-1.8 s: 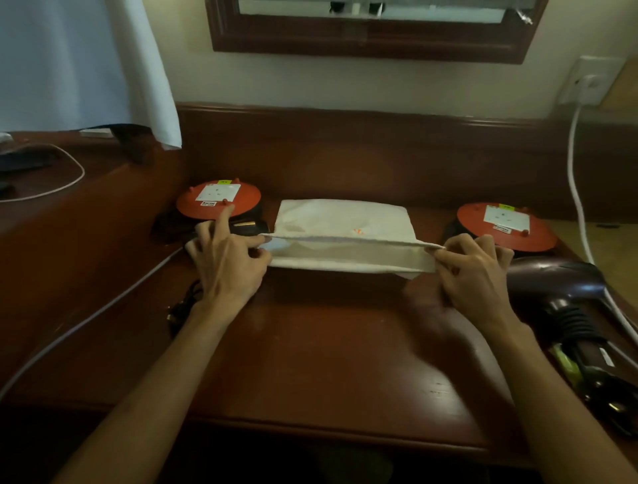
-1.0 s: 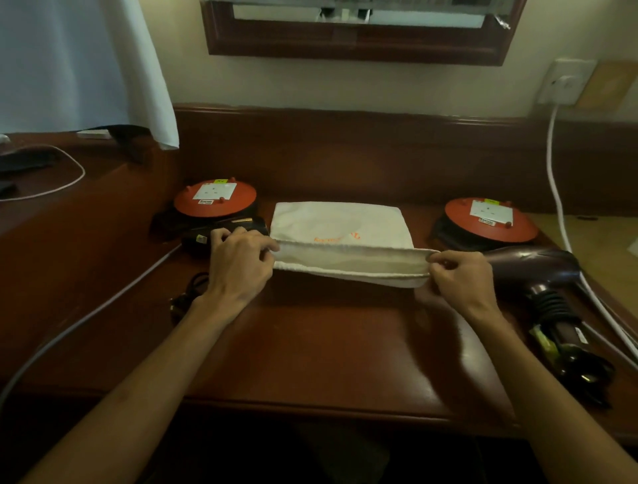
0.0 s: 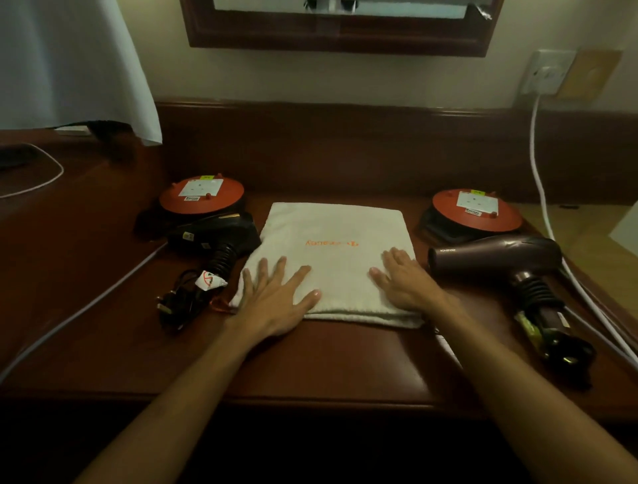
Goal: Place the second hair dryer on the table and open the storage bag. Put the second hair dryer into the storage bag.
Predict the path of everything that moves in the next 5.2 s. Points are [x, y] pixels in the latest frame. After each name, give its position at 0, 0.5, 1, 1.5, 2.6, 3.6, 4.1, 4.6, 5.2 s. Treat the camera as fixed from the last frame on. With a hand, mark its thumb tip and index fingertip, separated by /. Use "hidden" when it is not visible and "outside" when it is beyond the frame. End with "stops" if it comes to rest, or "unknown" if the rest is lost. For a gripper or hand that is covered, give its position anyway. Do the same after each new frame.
white drawstring storage bag: [333, 262] [332, 253] [332, 253] [332, 253] [327, 243] [314, 233] [346, 272] [352, 273] [361, 261]
metallic purple hair dryer: [518, 267] [518, 267] [528, 260] [512, 262] [424, 284] [385, 278] [395, 253] [398, 261] [397, 242]
left hand: [317, 290]/[308, 262] [337, 282]/[316, 254] [400, 265]/[394, 252] [454, 263]/[452, 241] [363, 281]/[369, 288] [416, 237]/[410, 238] [435, 224]/[426, 225] [440, 220]/[432, 221] [444, 210]/[435, 213]
right hand: [371, 267]/[385, 251] [364, 272]/[380, 250] [475, 250]/[479, 236] [511, 294]/[536, 247] [458, 340]/[457, 275] [401, 324]/[414, 269] [387, 264]/[391, 250] [377, 324]/[401, 255] [382, 263]/[392, 251]

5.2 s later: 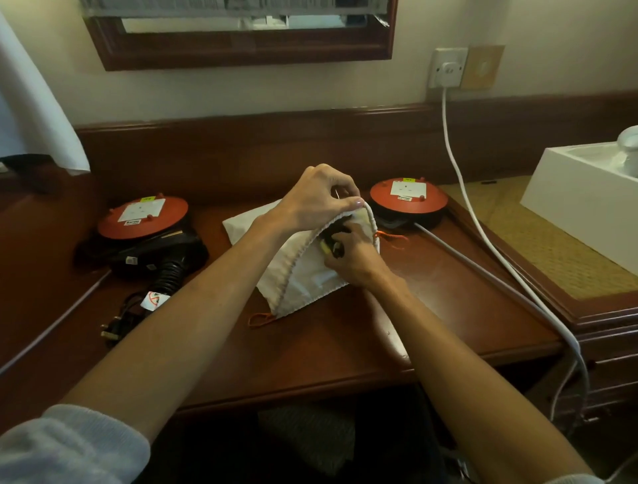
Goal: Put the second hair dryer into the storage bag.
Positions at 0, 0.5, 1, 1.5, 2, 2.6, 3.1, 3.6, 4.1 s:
white drawstring storage bag: [302, 257] [316, 257] [317, 254] [309, 246] [292, 176] [298, 172] [281, 167] [295, 252] [297, 260]
metallic purple hair dryer: [335, 236] [349, 243] hidden hidden hidden hidden hidden hidden hidden
left hand: [363, 201]/[358, 204] [382, 205]/[378, 204] [348, 221]/[342, 224] [261, 290]/[251, 295] [199, 116]/[199, 109] [165, 33]/[172, 42] [182, 136]/[184, 136] [225, 322]/[224, 322] [276, 255]/[266, 238]
right hand: [323, 257]/[333, 244] [350, 257]/[354, 235] [345, 273]/[347, 267] [390, 262]/[385, 253] [385, 147]/[377, 149] [382, 56]/[374, 53] [372, 115]/[366, 105] [387, 267]/[391, 272] [305, 242]/[306, 229]

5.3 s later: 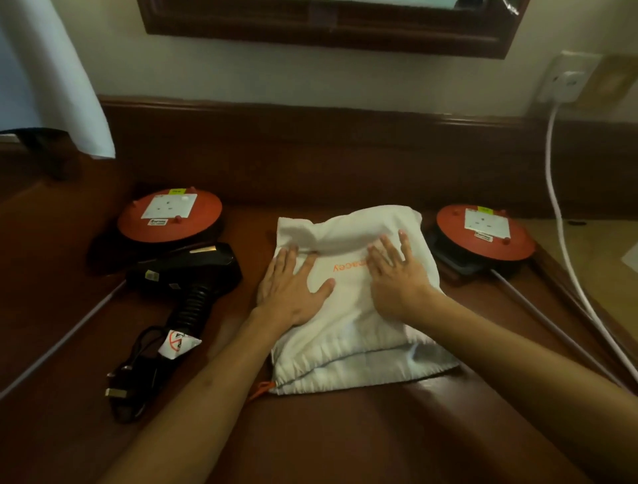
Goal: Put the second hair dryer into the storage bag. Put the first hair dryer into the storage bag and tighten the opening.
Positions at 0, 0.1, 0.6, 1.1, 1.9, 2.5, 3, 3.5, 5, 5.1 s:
white drawstring storage bag: [351, 297] [357, 296] [368, 299] [371, 295] [397, 294] [381, 447] [381, 447] [381, 447] [413, 327] [419, 328]
black hair dryer: [194, 291] [194, 291] [194, 291] [194, 291] [194, 291] [194, 291] [195, 279] [413, 274] [344, 327] [344, 318]
left hand: [332, 278]/[312, 247] [333, 278]/[312, 246] [334, 283]/[308, 247] [336, 282]/[305, 244] [355, 273]/[340, 233] [297, 325]/[282, 286] [219, 307]/[195, 273] [400, 306]/[405, 267] [334, 234]/[337, 224] [340, 243]/[343, 229]
right hand: [371, 283]/[367, 246] [375, 287]/[371, 251] [374, 260]/[388, 220] [388, 275]/[390, 238] [387, 309]/[393, 271] [366, 334]/[365, 307] [350, 368]/[352, 339] [423, 309]/[393, 285] [365, 388]/[355, 313] [360, 368]/[355, 300]

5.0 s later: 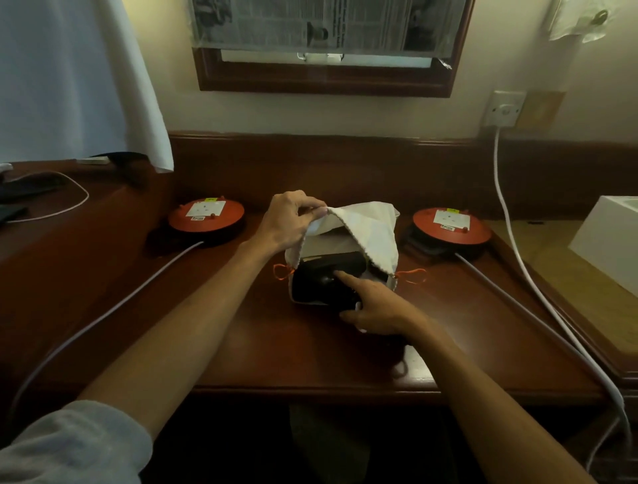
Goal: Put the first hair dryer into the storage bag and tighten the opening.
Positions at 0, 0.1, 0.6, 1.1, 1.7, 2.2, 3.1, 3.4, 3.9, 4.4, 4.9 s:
white drawstring storage bag: [357, 237] [358, 235] [360, 237] [346, 243] [345, 251] [345, 250] [357, 233] [345, 197] [344, 200] [345, 207] [345, 218]
left hand: [322, 210]/[324, 204] [326, 215]/[328, 207] [337, 222]/[340, 216] [358, 283]/[349, 265] [302, 300]/[281, 266] [254, 286]/[245, 291] [304, 223]/[289, 235] [291, 134]/[275, 139] [250, 127]/[236, 139] [213, 137]/[206, 151] [199, 161]/[191, 174]
right hand: [344, 314]/[338, 267] [341, 301]/[338, 257] [313, 253]/[322, 247] [363, 318]/[362, 292] [396, 297]/[406, 275] [442, 293]/[443, 299] [415, 232]/[417, 244] [418, 145]/[421, 152] [454, 140]/[457, 152] [473, 160]/[472, 173] [468, 175]/[467, 188]

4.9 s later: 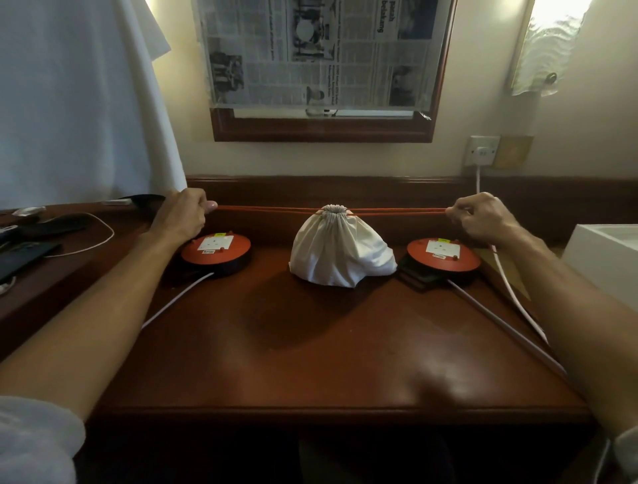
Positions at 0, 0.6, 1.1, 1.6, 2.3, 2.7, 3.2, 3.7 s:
white drawstring storage bag: [340, 248] [338, 259] [345, 278] [340, 298] [341, 300] [342, 305] [338, 295] [327, 269]
left hand: [215, 202]/[207, 213] [204, 214]/[196, 223] [193, 243]/[184, 257] [310, 232]/[300, 237] [332, 247]/[328, 239] [340, 273]/[330, 259] [330, 273]/[324, 262] [322, 264]/[318, 254]
right hand: [447, 210]/[448, 221] [459, 228]/[457, 238] [470, 260]/[472, 273] [384, 251]/[405, 256] [360, 250]/[369, 238] [353, 270]/[361, 248] [351, 300]/[360, 277] [333, 274]/[344, 257]

